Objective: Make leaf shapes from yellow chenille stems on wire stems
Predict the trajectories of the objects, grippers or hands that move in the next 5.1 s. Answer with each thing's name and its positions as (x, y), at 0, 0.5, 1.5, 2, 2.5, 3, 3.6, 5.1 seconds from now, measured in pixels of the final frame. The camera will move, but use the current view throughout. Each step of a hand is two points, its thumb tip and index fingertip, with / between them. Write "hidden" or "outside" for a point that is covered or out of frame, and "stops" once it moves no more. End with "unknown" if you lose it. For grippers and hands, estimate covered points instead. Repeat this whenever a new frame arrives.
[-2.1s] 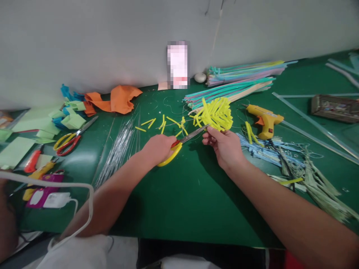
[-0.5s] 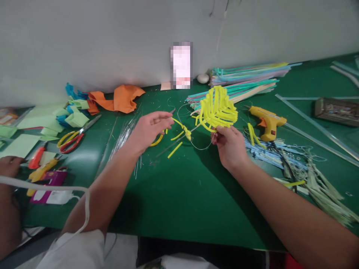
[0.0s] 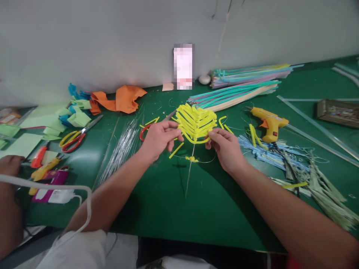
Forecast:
yellow chenille leaf on a wire stem: (196, 124) (193, 123) (194, 125) (202, 143) (210, 161) (210, 160) (212, 156) (193, 123)
left hand: (182, 131)/(180, 130) (177, 125)/(178, 129) (178, 132)/(175, 126) (190, 141)/(186, 140) (198, 152)/(193, 153) (197, 150)/(194, 151) (191, 141)/(191, 147) (178, 127)/(182, 135)
right hand: (207, 133)/(209, 138) (203, 135)/(204, 137) (205, 136)/(206, 138) (229, 116)/(222, 117) (198, 142)/(199, 143) (201, 139)/(202, 141) (203, 136)/(204, 137) (205, 136)/(207, 135)

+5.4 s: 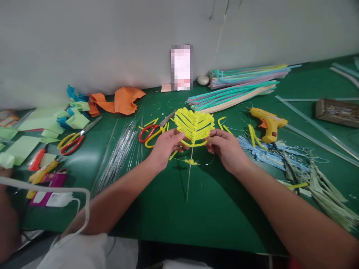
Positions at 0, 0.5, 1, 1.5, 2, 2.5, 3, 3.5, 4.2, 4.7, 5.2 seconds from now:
yellow chenille leaf on a wire stem: (194, 126) (194, 127) (194, 127) (200, 126) (200, 127) (198, 130) (200, 128) (189, 141) (186, 143) stops
bundle of teal, peach and pink chenille stems: (233, 95) (233, 95) (233, 95) (233, 95) (233, 95) (233, 95) (233, 95) (233, 95) (233, 95) (238, 92) (234, 88)
left hand: (184, 133)/(186, 136) (184, 135)/(187, 137) (184, 135)/(184, 138) (183, 135)/(185, 136) (184, 135)/(182, 130) (185, 134)/(183, 138) (186, 136)/(183, 138) (190, 108)/(188, 108) (211, 112)/(220, 93) (214, 112)/(218, 95) (200, 89)/(203, 87)
right hand: (206, 140)/(209, 138) (207, 143)/(209, 139) (206, 144)/(206, 141) (205, 133)/(208, 138) (204, 134)/(206, 141) (202, 136)/(205, 141) (206, 133)/(209, 139) (197, 146)/(207, 153) (199, 145)/(205, 151) (199, 145)/(204, 150) (199, 146)/(202, 150)

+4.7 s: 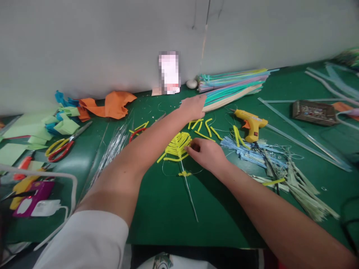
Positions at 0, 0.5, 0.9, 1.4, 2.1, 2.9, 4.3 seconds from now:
left hand: (202, 115)/(205, 99) (188, 94)/(191, 92) (190, 106)/(191, 99) (187, 101)/(188, 98) (187, 101)/(189, 102) (186, 106)/(188, 104) (216, 87)/(218, 79)

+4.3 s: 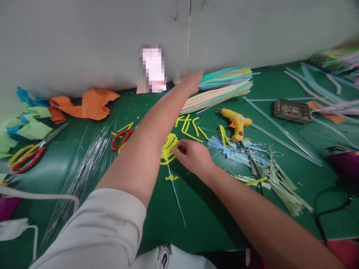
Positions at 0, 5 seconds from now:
right hand: (176, 149)/(180, 154) (183, 133)/(186, 135)

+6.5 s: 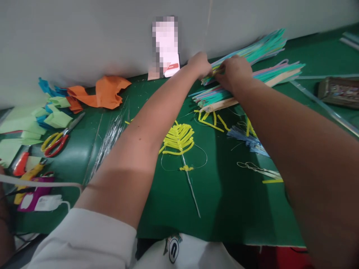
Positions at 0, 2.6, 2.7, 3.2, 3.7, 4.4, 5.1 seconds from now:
bundle of blue, teal, lilac and yellow chenille stems: (245, 57) (240, 59) (236, 61) stops
long yellow chenille stem: hidden (142, 88) (123, 77) (215, 92) (166, 126) (131, 150) (114, 133)
right hand: (218, 76)/(222, 70) (220, 69)/(223, 53) (218, 70)/(221, 53) (210, 116)/(199, 95) (196, 127)/(199, 103) (180, 145)/(176, 137) (196, 137)/(197, 138)

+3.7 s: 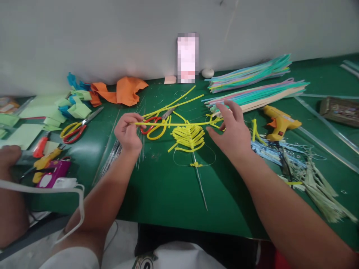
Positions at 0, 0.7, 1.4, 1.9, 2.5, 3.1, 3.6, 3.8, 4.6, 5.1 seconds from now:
yellow chenille leaf on a wire stem: (189, 137) (189, 137) (191, 139) (193, 139) (201, 115) (194, 117) (195, 118) (198, 117) (201, 118) (196, 120)
long yellow chenille stem: (182, 124) (152, 141) (139, 125) (138, 122) (134, 147) (144, 157) (145, 153) (145, 154) (137, 127) (159, 128)
left hand: (136, 122)/(139, 126) (181, 136)/(185, 137) (170, 128)/(176, 137) (171, 127)/(178, 137) (158, 129)/(171, 130) (183, 139)/(182, 138) (187, 141)/(185, 139) (178, 135)/(181, 133) (165, 128)/(165, 124) (172, 130)/(168, 129)
right hand: (209, 128)/(213, 107) (193, 142)/(190, 135) (207, 137)/(207, 138) (208, 139)/(209, 139) (212, 122)/(214, 122) (203, 130)/(207, 128) (205, 126)/(207, 121) (208, 126)/(208, 123) (213, 124)/(213, 122) (209, 126)/(208, 121)

